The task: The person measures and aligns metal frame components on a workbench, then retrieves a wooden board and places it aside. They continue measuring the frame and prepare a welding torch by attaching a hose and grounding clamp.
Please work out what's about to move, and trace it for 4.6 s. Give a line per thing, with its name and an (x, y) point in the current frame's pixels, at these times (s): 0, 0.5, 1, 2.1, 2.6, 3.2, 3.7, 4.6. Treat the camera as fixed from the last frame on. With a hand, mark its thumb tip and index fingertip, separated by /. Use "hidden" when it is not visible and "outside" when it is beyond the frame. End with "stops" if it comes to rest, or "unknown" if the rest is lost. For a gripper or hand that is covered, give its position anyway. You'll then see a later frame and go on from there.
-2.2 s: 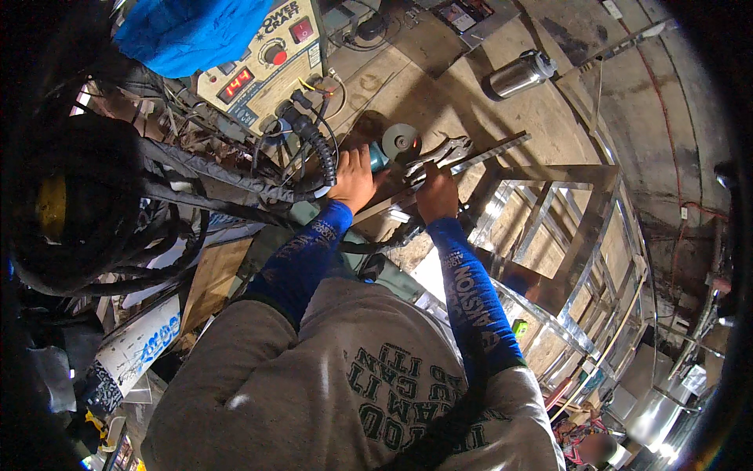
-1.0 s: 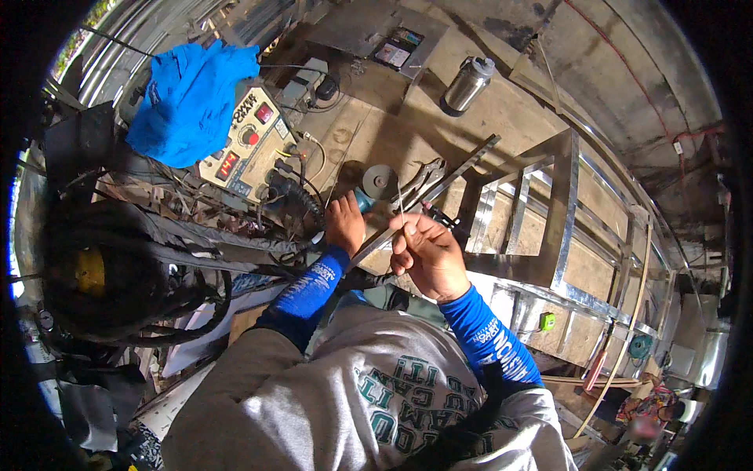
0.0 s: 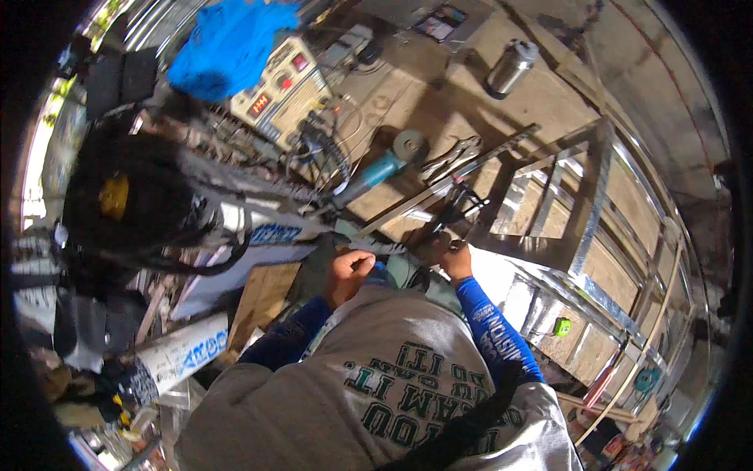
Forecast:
black TIG welding torch with pink nozzle: (445, 221) (453, 224) (456, 199) (454, 197) (450, 203) (452, 264) (471, 270) (499, 276)
black sleeved torch hose: (341, 233) (308, 221) (293, 195) (211, 271) (316, 323) (461, 347) (470, 347) (446, 302)
thin tungsten electrode: hidden hidden hidden hidden hidden (364, 281) (396, 290) (448, 254)
left hand: (372, 260)/(373, 259) (261, 231)/(264, 231) (219, 173)/(220, 172) unknown
right hand: (436, 240)/(447, 241) (436, 226)/(436, 226) (446, 213)/(443, 215) (447, 212)/(443, 204) (443, 242)/(447, 237) (483, 312)/(473, 303) (493, 324)/(485, 306) (512, 328)/(505, 322)

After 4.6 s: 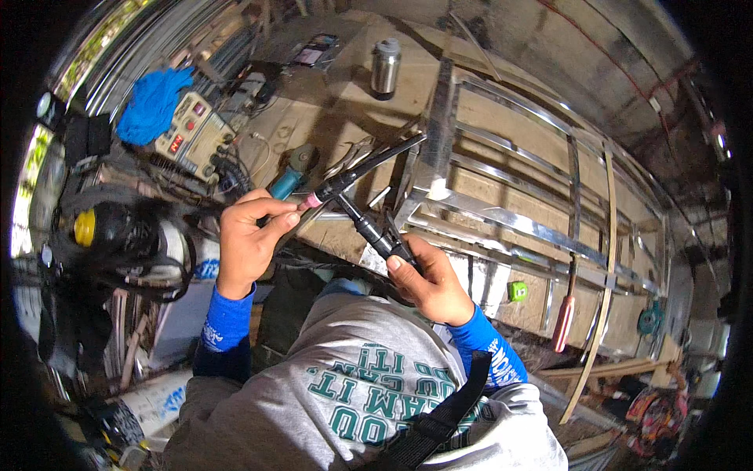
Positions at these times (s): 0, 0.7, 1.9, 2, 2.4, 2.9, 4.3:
black TIG welding torch with pink nozzle: (364, 220) (513, 197) (486, 195) (484, 194) (478, 191) (476, 186) (468, 192)
black sleeved torch hose: (341, 268) (436, 283) (426, 284) (429, 284) (444, 293) (448, 300) (432, 308)
left hand: (294, 216)/(292, 209) (463, 165)/(462, 154) (484, 151)/(501, 144) (482, 150)/(496, 144) (477, 146)/(485, 142) (473, 144)/(481, 138) (473, 147)/(474, 149)
right hand: (389, 262)/(386, 263) (507, 266)/(525, 258) (485, 243)/(513, 239) (487, 242)/(511, 239) (489, 234)/(497, 245) (485, 239)/(493, 244) (472, 241)/(480, 247)

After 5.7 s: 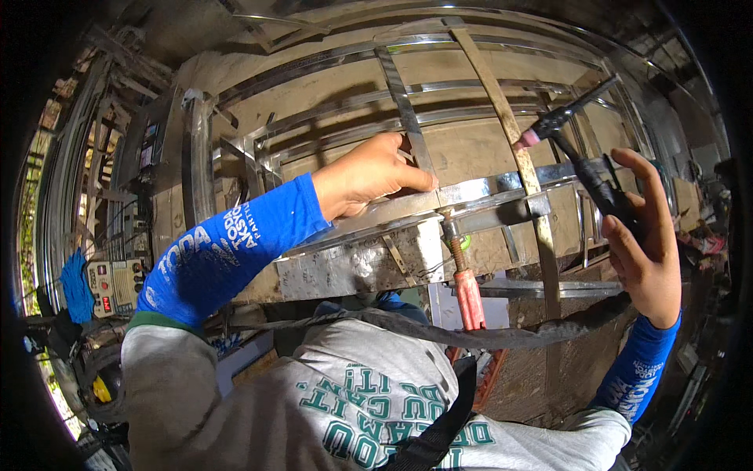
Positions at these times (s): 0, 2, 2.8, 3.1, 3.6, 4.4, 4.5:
black TIG welding torch with pink nozzle: (582, 165) hidden hidden hidden hidden (617, 137) (590, 159)
black sleeved torch hose: (471, 337) (233, 352) (124, 442) (161, 418) (409, 337) (534, 317) (539, 319)
left hand: (431, 185)/(433, 160) (219, 341)/(218, 339) unknown

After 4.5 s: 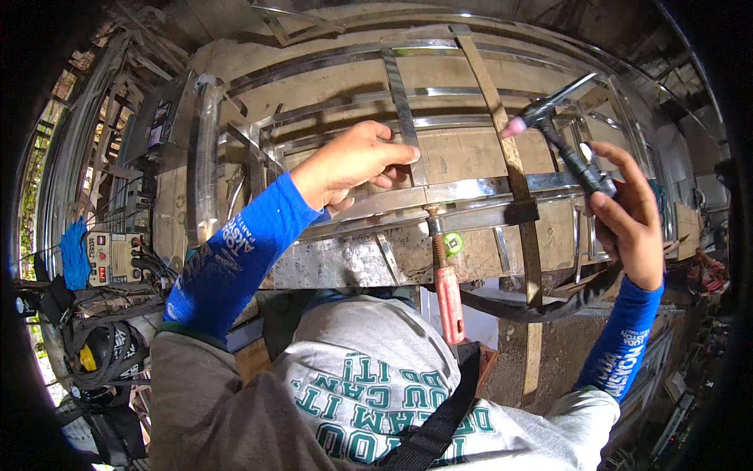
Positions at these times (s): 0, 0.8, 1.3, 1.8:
black TIG welding torch with pink nozzle: (571, 157) (491, 175) stops
black sleeved torch hose: (518, 312) (506, 302) (502, 296) (504, 295)
left hand: (414, 161)/(400, 147) (419, 188)/(426, 163) (412, 187)/(428, 159) (419, 149)/(421, 157)
right hand: (592, 194)/(592, 147) (528, 202)/(520, 160) (525, 204)/(518, 163) (526, 210)/(520, 164)

